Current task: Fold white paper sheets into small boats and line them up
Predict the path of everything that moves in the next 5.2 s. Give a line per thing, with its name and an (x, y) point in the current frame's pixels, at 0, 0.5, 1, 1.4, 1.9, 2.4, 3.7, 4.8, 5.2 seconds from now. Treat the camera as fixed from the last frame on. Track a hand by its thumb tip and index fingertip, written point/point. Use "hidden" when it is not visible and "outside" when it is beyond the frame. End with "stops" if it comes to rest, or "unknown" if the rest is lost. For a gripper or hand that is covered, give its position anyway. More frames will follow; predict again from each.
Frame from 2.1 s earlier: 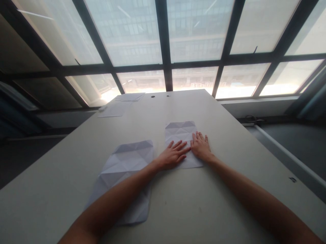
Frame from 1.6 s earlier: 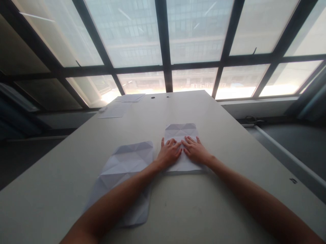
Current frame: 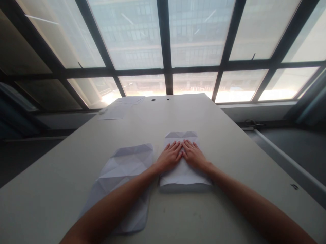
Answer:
right hand: (183, 152)/(182, 142) (188, 148)/(188, 140) (183, 152)/(182, 143) (191, 146)/(191, 139) (191, 146)/(188, 140) (185, 150)/(183, 142) (183, 151)/(181, 142) stops

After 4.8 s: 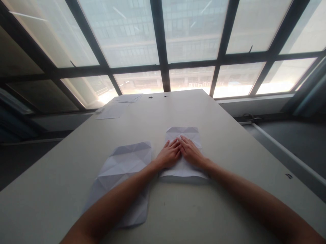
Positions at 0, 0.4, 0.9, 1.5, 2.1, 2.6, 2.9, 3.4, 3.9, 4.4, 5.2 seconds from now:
creased white paper sheet: (183, 148) (182, 147) (183, 147) (183, 146) (183, 142) (183, 142) (183, 142) (184, 141) (184, 140) (183, 142) (182, 143)
left hand: (182, 153)/(185, 143) (179, 149)/(182, 140) (180, 149)/(181, 141) (186, 156)/(187, 144) (183, 155)/(185, 144) (186, 156)/(183, 142) (184, 153)/(183, 141) (181, 153)/(185, 145) (186, 159)/(190, 147) (179, 149)/(181, 142) (181, 151)/(184, 142)
right hand: (181, 146)/(178, 138) (180, 147)/(178, 139) (187, 142)/(186, 135) (188, 145)/(185, 138) (185, 145)/(184, 137) (185, 147)/(185, 140) (182, 149)/(183, 138) (188, 143)/(188, 135) (192, 141)/(193, 134) (186, 145)/(187, 136) (183, 150)/(180, 139)

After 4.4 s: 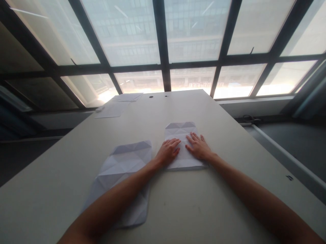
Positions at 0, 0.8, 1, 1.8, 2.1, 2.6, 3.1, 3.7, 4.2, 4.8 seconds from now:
right hand: (187, 145)/(187, 136) (183, 150)/(181, 139) stops

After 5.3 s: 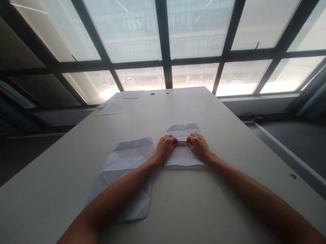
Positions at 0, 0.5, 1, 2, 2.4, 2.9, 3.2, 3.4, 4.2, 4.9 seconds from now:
left hand: (178, 144)/(179, 142) (176, 136)/(175, 136) (167, 130)/(163, 125) (184, 149)/(186, 138) (184, 149)/(185, 139) (180, 145)/(178, 136) (178, 144)/(177, 135) (179, 144)/(178, 136) (186, 154)/(186, 140) (183, 150)/(187, 142)
right hand: (188, 142)/(187, 143) (194, 131)/(196, 130) (195, 131)/(196, 129) (184, 144)/(182, 135) (184, 142)/(184, 134) (189, 139)/(191, 131) stops

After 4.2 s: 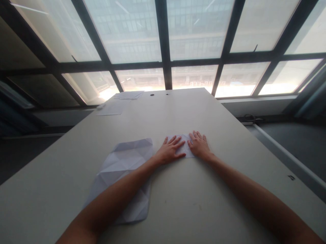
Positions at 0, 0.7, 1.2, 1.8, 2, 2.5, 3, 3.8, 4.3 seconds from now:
left hand: (186, 155)/(185, 142) (183, 151)/(187, 143) (179, 149)/(186, 144) (173, 147)/(182, 144) (179, 148)/(182, 144) (180, 148)/(185, 144) (185, 154)/(185, 141) (184, 154)/(187, 144) (181, 148)/(184, 133)
right hand: (189, 141)/(189, 134) (189, 141)/(190, 134) (191, 141)/(190, 136) (191, 140)/(192, 139) (191, 140)/(193, 138) (193, 139)/(196, 138) (192, 139)/(195, 138) (193, 139)/(193, 137) (190, 138)/(188, 134)

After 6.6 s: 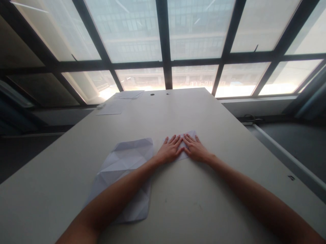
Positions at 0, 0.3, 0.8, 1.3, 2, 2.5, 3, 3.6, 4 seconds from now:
left hand: (183, 148)/(183, 138) (183, 149)/(184, 139) (182, 148)/(184, 140) (181, 148)/(183, 142) (182, 148)/(184, 139) (182, 148)/(184, 139) (182, 148)/(184, 139) (177, 142)/(169, 133) (174, 141)/(173, 127)
right hand: (184, 148)/(182, 137) (186, 142)/(187, 134) (193, 139)/(193, 131) (192, 137)/(189, 132) (184, 145)/(183, 136) (187, 142)/(186, 136) stops

